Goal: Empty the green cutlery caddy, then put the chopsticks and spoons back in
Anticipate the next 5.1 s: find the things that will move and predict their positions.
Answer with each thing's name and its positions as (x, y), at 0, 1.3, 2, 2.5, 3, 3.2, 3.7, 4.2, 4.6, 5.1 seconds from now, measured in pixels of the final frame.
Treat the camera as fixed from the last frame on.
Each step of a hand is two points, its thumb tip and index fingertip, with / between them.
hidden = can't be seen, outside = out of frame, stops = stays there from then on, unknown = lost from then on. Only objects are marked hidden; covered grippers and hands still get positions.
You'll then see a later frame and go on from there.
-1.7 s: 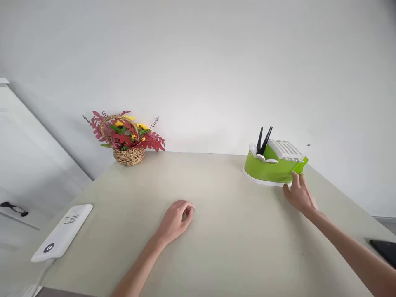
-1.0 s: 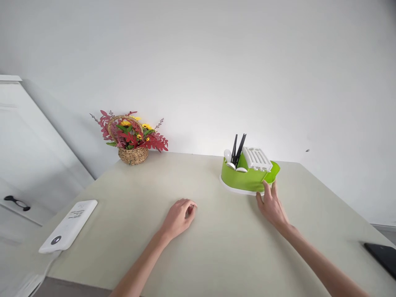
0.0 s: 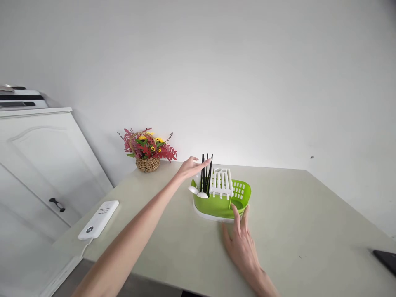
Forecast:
bunch of black chopsticks: (206, 177) hidden (154, 193) (156, 195) (159, 195) (159, 195) (141, 219) (140, 219) (144, 216) (144, 216)
right hand: (225, 224)/(232, 205) (230, 232)/(232, 210) stops

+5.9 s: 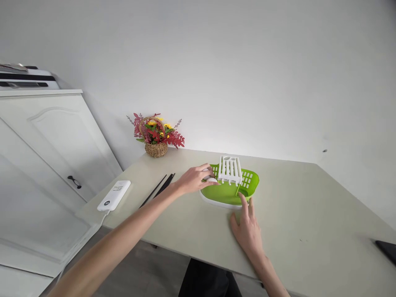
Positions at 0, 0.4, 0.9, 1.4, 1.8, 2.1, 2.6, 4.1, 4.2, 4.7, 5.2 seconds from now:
green cutlery caddy: (230, 185) (230, 185) (230, 185) (230, 185) (230, 185) (230, 185) (230, 185) (230, 185) (226, 183) (204, 165) (182, 159)
bunch of white spoons: (210, 177) (208, 176) (202, 165) (173, 153) (173, 188) (172, 193) stops
left hand: (218, 185)/(215, 181) (213, 179)/(212, 179) (204, 156)/(202, 159) (163, 139)/(167, 149) (184, 173)/(174, 179) (186, 180)/(176, 184) (186, 182)/(177, 186) (235, 168)/(229, 159) (251, 183)/(240, 165) (209, 158)/(211, 146) (183, 150)/(184, 142)

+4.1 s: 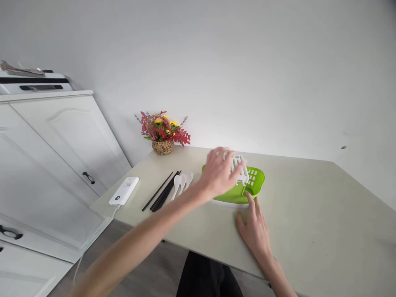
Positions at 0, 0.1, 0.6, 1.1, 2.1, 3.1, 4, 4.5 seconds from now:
green cutlery caddy: (236, 186) (232, 180) (209, 162) (188, 155) (182, 154) stops
left hand: (243, 164)/(236, 156) (259, 180)/(248, 162) (215, 155)/(217, 143) (188, 147)/(189, 138) (219, 214)/(216, 226) (165, 205)/(163, 204) unknown
right hand: (241, 212)/(246, 193) (241, 212)/(247, 193) (242, 212)/(251, 194) (242, 212)/(246, 197) (235, 218)/(237, 203) stops

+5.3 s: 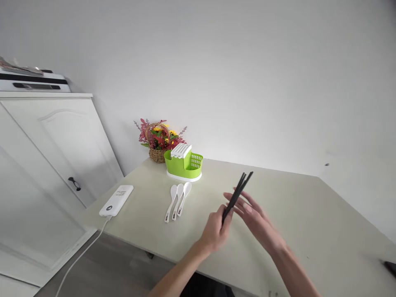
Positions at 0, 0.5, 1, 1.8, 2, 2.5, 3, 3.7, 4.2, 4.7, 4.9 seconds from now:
bunch of black chopsticks: (233, 202) (238, 207) (232, 208) (223, 210) (227, 216) (229, 218) (231, 219) (235, 217) stops
bunch of white spoons: (178, 200) (178, 200) (178, 200) (178, 200) (178, 200) (178, 200) (178, 200) (178, 200) (184, 193) (190, 192) (209, 194)
left hand: (231, 212)/(229, 222) (238, 221)/(234, 226) (239, 226)/(232, 226) (228, 216)/(226, 217) (227, 221)/(228, 218) (229, 222)/(224, 202) (230, 221)/(228, 203) (192, 203)/(187, 192) (186, 198)/(175, 199) (190, 198)/(186, 201) (208, 202)/(206, 208)
right hand: (244, 204)/(232, 192) (226, 188)/(238, 206) unknown

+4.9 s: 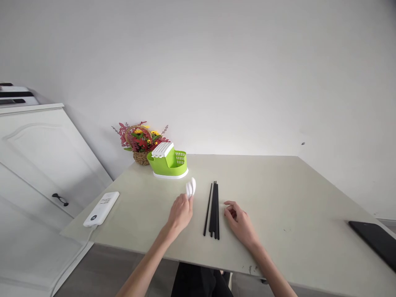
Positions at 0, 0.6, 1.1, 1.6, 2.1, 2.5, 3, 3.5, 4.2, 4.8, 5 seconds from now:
green cutlery caddy: (168, 162) (168, 162) (168, 162) (168, 162) (168, 162) (168, 162) (168, 162) (170, 163) (229, 163) (231, 166) (231, 166)
bunch of white spoons: (190, 191) (238, 197) (240, 190) (238, 194) (235, 195) (235, 197) (238, 208) stops
left hand: (191, 198)/(191, 204) (240, 205)/(240, 206) (240, 207)/(241, 205) (240, 207)/(237, 204) (242, 209)/(235, 206) (241, 210)/(233, 207) (208, 171)/(203, 167) (169, 154)/(167, 146) (235, 155)/(236, 149) (217, 166)/(219, 157) (203, 195)/(203, 194)
right hand: (226, 209)/(224, 206) (240, 185)/(235, 182) (237, 186)/(235, 183) (236, 188)/(233, 186) (235, 190)/(233, 189) (235, 189)/(233, 188) (258, 194)/(254, 192) (270, 221)/(270, 211) (268, 220)/(267, 209) (269, 221)/(268, 210) (270, 222)/(268, 212)

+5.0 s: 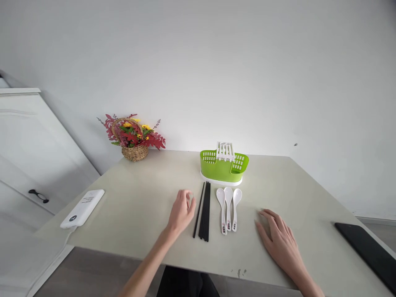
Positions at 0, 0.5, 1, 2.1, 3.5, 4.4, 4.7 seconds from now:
pair of black chopsticks: hidden hidden hidden (196, 207) (187, 192) (217, 137) (211, 147)
left hand: (194, 197)/(194, 195) (199, 237)/(195, 235) (198, 236)/(194, 234) (199, 206)/(199, 205) (191, 197)/(191, 199) (187, 187)/(189, 192) (189, 188)/(189, 193)
right hand: (260, 225)/(259, 214) (262, 231)/(261, 220) (262, 231)/(261, 220) (262, 230)/(260, 219) (179, 177)/(185, 183) (223, 119)/(224, 128) (211, 133)/(214, 141)

